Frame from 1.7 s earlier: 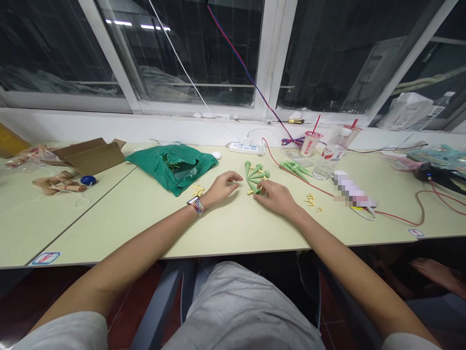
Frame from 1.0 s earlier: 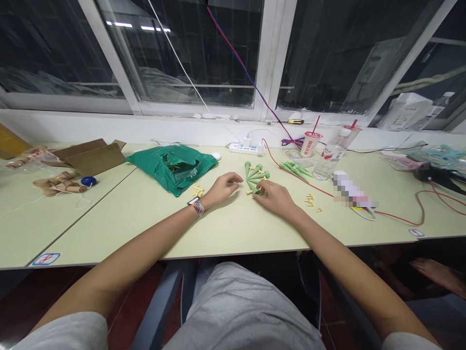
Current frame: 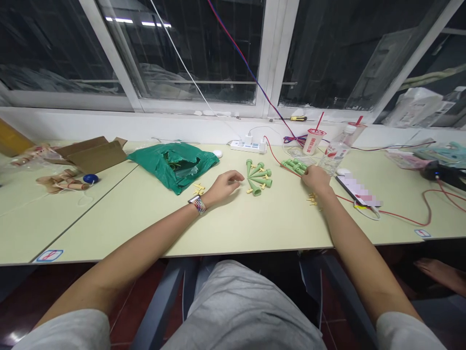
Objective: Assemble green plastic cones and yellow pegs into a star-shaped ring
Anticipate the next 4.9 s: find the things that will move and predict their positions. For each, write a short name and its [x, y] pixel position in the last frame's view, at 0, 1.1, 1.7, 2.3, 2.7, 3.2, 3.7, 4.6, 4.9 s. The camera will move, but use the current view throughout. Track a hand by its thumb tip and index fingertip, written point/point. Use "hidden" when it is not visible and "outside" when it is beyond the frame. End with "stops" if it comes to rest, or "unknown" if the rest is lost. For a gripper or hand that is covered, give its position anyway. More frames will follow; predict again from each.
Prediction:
green plastic cone: [299, 172] [237, 172] [236, 172] [235, 172] [235, 173] [215, 159] [208, 157] [231, 171] [236, 171]
left hand: [240, 184]/[244, 181] [236, 164]/[232, 169] [234, 164]/[230, 168] [234, 165]/[230, 169] [234, 165]/[230, 169] [213, 149]/[216, 152] [204, 149]/[207, 150] [231, 166]/[231, 166] [235, 171]/[234, 166]
right hand: [307, 177]/[305, 176] [251, 189]/[252, 183] [256, 191]/[257, 187] [255, 190]/[257, 188] [254, 189]/[259, 187] [244, 186]/[244, 184] [220, 194]/[217, 194] [234, 160]/[238, 167] [234, 162]/[239, 161]

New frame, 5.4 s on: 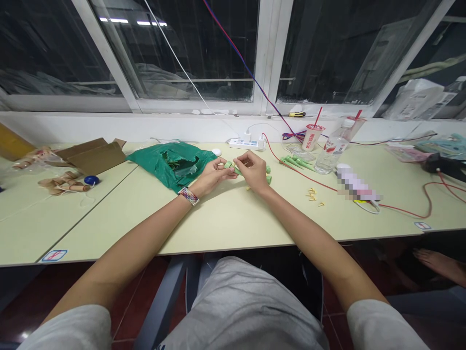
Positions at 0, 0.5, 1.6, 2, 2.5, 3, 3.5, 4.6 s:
curved yellow peg: hidden hidden hidden hidden hidden hidden [311, 192] [244, 167]
left hand: [234, 170]/[228, 166] [236, 169]/[227, 166] [230, 161]/[230, 157] [232, 163]/[233, 166] [234, 164]/[233, 166] [234, 166]/[231, 165] [235, 169]/[228, 164] [238, 171]/[233, 168]
right hand: [234, 159]/[239, 163] [235, 161]/[237, 165] [233, 161]/[237, 160] [236, 164]/[237, 164] [232, 164]/[238, 163] [248, 167]/[248, 165] [313, 189]/[310, 189] [243, 167]/[244, 167]

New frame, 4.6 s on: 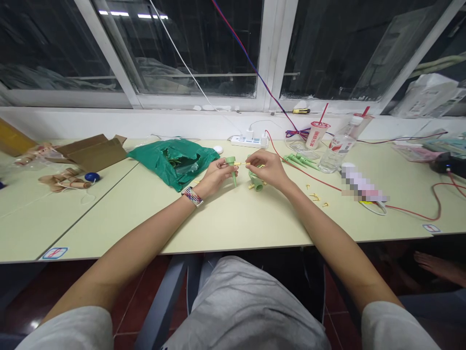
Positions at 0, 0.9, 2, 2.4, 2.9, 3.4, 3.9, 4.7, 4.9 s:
right hand: [246, 166]/[247, 165] [247, 167]/[241, 173] [242, 164]/[246, 175] [242, 165]/[247, 174] [245, 167]/[248, 176] [244, 168]/[247, 175] stops

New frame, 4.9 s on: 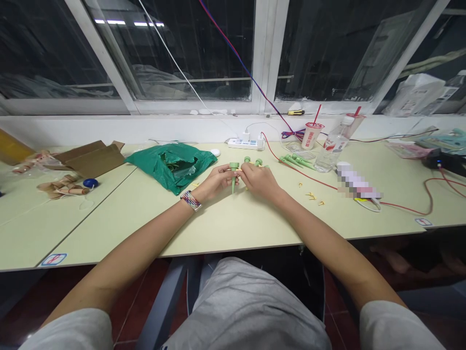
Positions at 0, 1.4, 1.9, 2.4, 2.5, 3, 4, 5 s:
green plastic cone: [234, 175] [234, 184] [235, 190] [238, 184] stops
left hand: [241, 173]/[237, 173] [230, 177]/[233, 178] [238, 183]/[235, 184] [240, 188]/[239, 186] [241, 187]/[240, 184] [239, 186]/[242, 182] [242, 186]/[243, 184] [238, 178]/[239, 180]
right hand: [238, 171]/[242, 174] [230, 191]/[232, 181] [267, 153]/[265, 167] [277, 154]/[276, 167] [277, 155]/[276, 168] [275, 157]/[276, 170] [278, 154]/[277, 168] [291, 162]/[290, 162]

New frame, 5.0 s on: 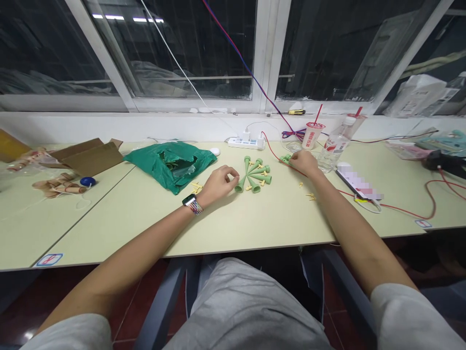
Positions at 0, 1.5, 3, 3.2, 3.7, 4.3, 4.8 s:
green plastic cone: [289, 158] [203, 154] [228, 170] stops
straight yellow peg: hidden [200, 190] [232, 164] [232, 165] [233, 167] [233, 164] [233, 169]
left hand: [238, 178]/[239, 180] [195, 144]/[196, 146] [228, 165]/[228, 162] [228, 164]/[228, 164] [231, 168]/[230, 163] [230, 164]/[229, 163] [232, 169]/[230, 162]
right hand: [291, 162]/[290, 162] [206, 195]/[203, 198] [238, 165]/[233, 167] [238, 166]/[232, 169] [232, 168]/[235, 168] [235, 166]/[233, 166] [232, 168]/[235, 173]

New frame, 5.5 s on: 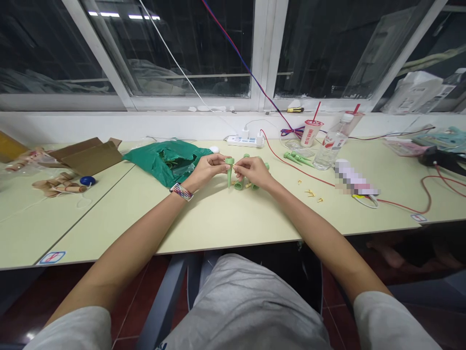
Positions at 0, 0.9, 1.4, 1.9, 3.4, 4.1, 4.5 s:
curved yellow peg: [299, 182] [299, 181] [299, 181] [243, 159] [237, 166] stops
right hand: [232, 168]/[234, 172] [248, 159]/[250, 166] [304, 182]/[296, 180] [246, 161]/[245, 162] [237, 161]/[240, 172] stops

